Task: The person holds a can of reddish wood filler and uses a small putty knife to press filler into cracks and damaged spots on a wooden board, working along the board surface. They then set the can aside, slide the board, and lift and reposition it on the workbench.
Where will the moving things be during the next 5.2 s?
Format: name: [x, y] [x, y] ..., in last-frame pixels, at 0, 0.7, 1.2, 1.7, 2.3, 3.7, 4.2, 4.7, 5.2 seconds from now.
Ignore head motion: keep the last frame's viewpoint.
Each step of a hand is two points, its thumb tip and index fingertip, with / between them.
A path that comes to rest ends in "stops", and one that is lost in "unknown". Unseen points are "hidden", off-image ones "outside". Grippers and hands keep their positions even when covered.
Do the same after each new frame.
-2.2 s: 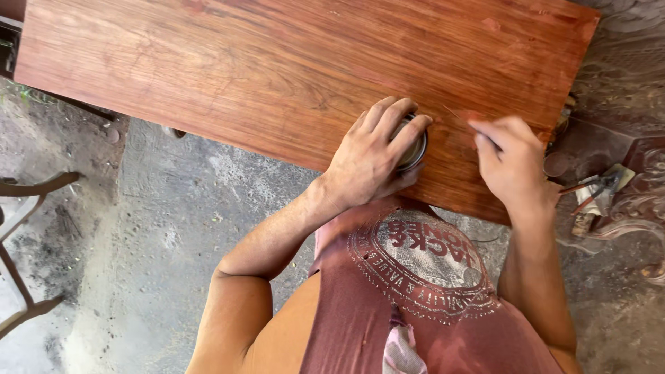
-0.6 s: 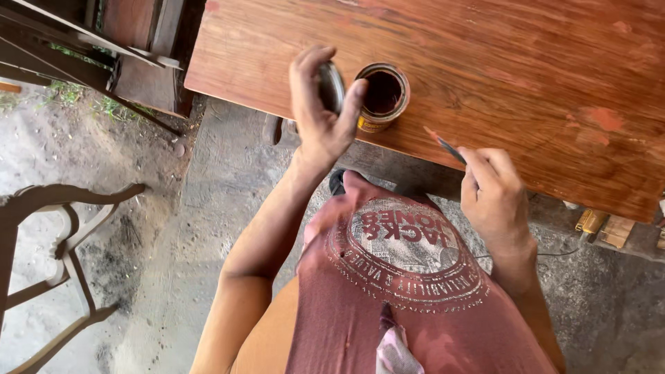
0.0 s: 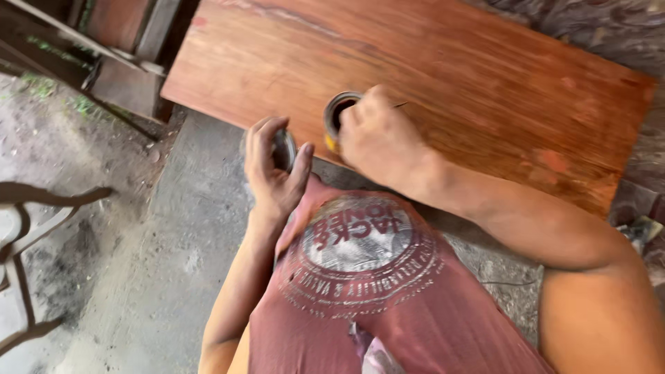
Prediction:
yellow can of wood filler: [343, 121] [370, 113] [367, 114] [367, 114] [365, 114] [360, 113] stops
round metal can lid: [283, 150] [353, 119] [355, 119] [356, 118] [357, 118] stops
small putty knife: [372, 107] [452, 86] [448, 80] [448, 77] [446, 68] [453, 55] [459, 30] [464, 31] [454, 35]
left hand: [308, 143]/[282, 119] [373, 119]/[358, 96] [373, 117]/[359, 95] [375, 117]/[361, 95] [375, 118]/[360, 96] [372, 114]/[357, 93] stops
right hand: [355, 135]/[362, 123] [467, 101]/[463, 88] [457, 95]/[454, 84] [452, 86]/[449, 77] [454, 81]/[454, 68] [459, 63]/[454, 53] [469, 35]/[464, 21] [472, 39]/[465, 27] [464, 47]/[451, 37]

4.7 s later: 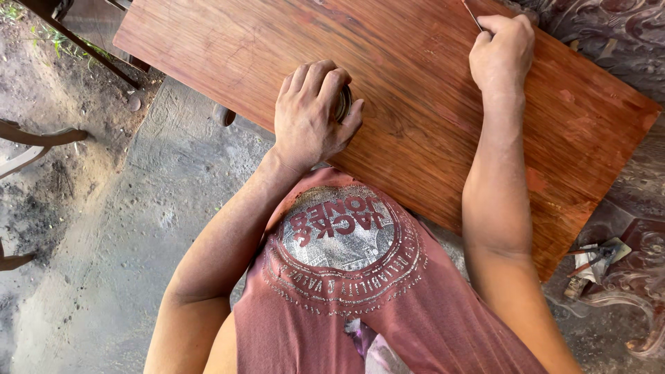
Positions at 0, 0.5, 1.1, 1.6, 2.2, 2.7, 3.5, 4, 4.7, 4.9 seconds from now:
small putty knife: [477, 22] [465, 25] [430, 38] [410, 52] [433, 46] [474, 124] [414, 123] [415, 132] [440, 126] [460, 122]
right hand: [483, 33]/[478, 17] [473, 40]/[462, 26] [442, 49]/[435, 36] [420, 60]/[413, 50] [441, 60]/[437, 45] [485, 139]/[480, 127] [419, 134]/[413, 119] [425, 140]/[418, 128] [439, 128]/[432, 117] [469, 131]/[466, 123]

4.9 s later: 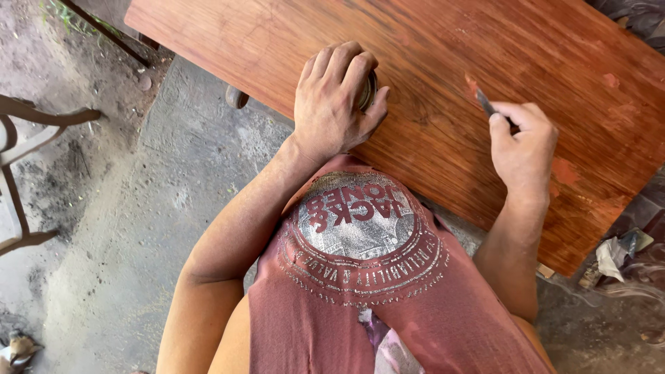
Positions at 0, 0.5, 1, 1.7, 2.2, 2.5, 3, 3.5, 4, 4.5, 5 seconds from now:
yellow can of wood filler: [364, 92] [359, 92] [358, 91] [363, 91] [356, 86] [359, 82] [411, 90] [418, 86] [382, 101] [408, 168] [482, 303]
round metal can lid: [365, 88] [368, 88] [366, 87] [368, 88] [356, 81] [344, 73] [391, 88] [385, 82] [369, 101] [421, 189] [529, 335]
small putty knife: [486, 104] [483, 110] [490, 98] [481, 59] [454, 87] [411, 107] [465, 125] [546, 29] [342, 61] [437, 153] [562, 322]
left hand: [384, 91]/[369, 59] [382, 89]/[372, 61] [381, 89]/[370, 60] [383, 89]/[372, 61] [379, 84]/[361, 53] [371, 76]/[355, 44] [433, 98]/[423, 58] [433, 121]/[412, 29] [392, 133]/[392, 84] [370, 171]/[383, 115] [369, 133]/[375, 79]
right hand: [495, 114]/[493, 105] [480, 122]/[481, 117] [488, 114]/[487, 99] [481, 72]/[479, 58] [460, 97]/[454, 82] [403, 112]/[389, 96] [473, 131]/[449, 114] [571, 89]/[567, 43] [348, 117]/[384, 46] [390, 177]/[459, 154] [495, 305]/[544, 317]

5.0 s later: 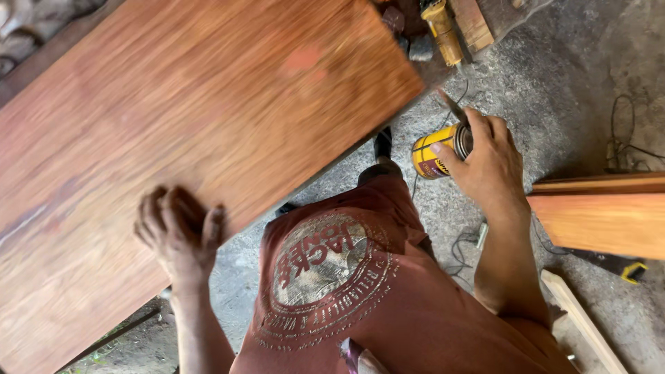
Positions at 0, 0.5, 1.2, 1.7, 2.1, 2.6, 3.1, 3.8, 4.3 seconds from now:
yellow can of wood filler: [442, 152] [457, 13] outside outside stops
round metal can lid: [464, 142] hidden hidden outside stops
small putty knife: [457, 110] outside outside outside outside stops
large reddish wooden board: [166, 156] [166, 156] [166, 156] [166, 156] [166, 156] [166, 156] [176, 131] [146, 137] [147, 143]
left hand: [220, 208]/[171, 188] [330, 52]/[297, 20] [310, 26]/[290, 3] [289, 25]/[274, 18] [344, 84]/[315, 70] [263, 162]/[220, 154] [288, 175]/[244, 151] [282, 187]/[229, 174] [261, 201]/[216, 191]
right hand: [436, 150]/[469, 106] outside outside outside [387, 25]/outside [354, 66]/[347, 26] [342, 78]/[339, 60] [356, 125]/[352, 82] [351, 130]/[348, 83]

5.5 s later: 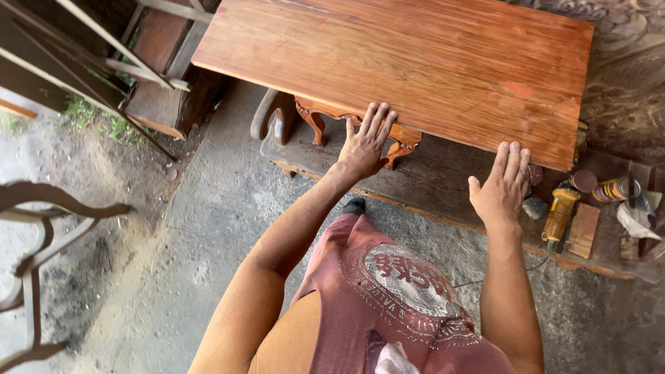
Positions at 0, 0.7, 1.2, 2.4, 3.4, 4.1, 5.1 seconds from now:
large reddish wooden board: [400, 62] [386, 64] [484, 66] stops
left hand: [389, 162]/[393, 110] [399, 145]/[409, 119] [408, 151]/[444, 125] [453, 243]/[448, 233] outside outside outside
right hand: [468, 177]/[508, 138] [444, 178]/[490, 155] [422, 170]/[465, 161] [428, 308]/[447, 316] outside outside outside

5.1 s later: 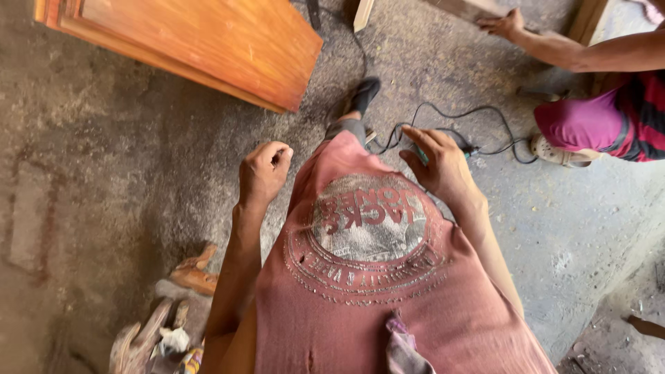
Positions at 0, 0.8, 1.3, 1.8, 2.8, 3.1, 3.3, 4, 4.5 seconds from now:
left hand: [290, 151]/[285, 149] [289, 145]/[279, 149] [255, 163]/[250, 165] [242, 171]/[238, 169] [325, 180]/[317, 186] [307, 226]/[305, 229] [307, 255]/[304, 255] [404, 362]/[411, 359] outside
right hand: [402, 156]/[404, 128] [375, 145]/[377, 117] [319, 175]/[318, 140] [303, 163]/[298, 153] [372, 147]/[370, 141] [338, 160]/[334, 158] [314, 193]/[310, 190] [381, 350]/[375, 349] outside

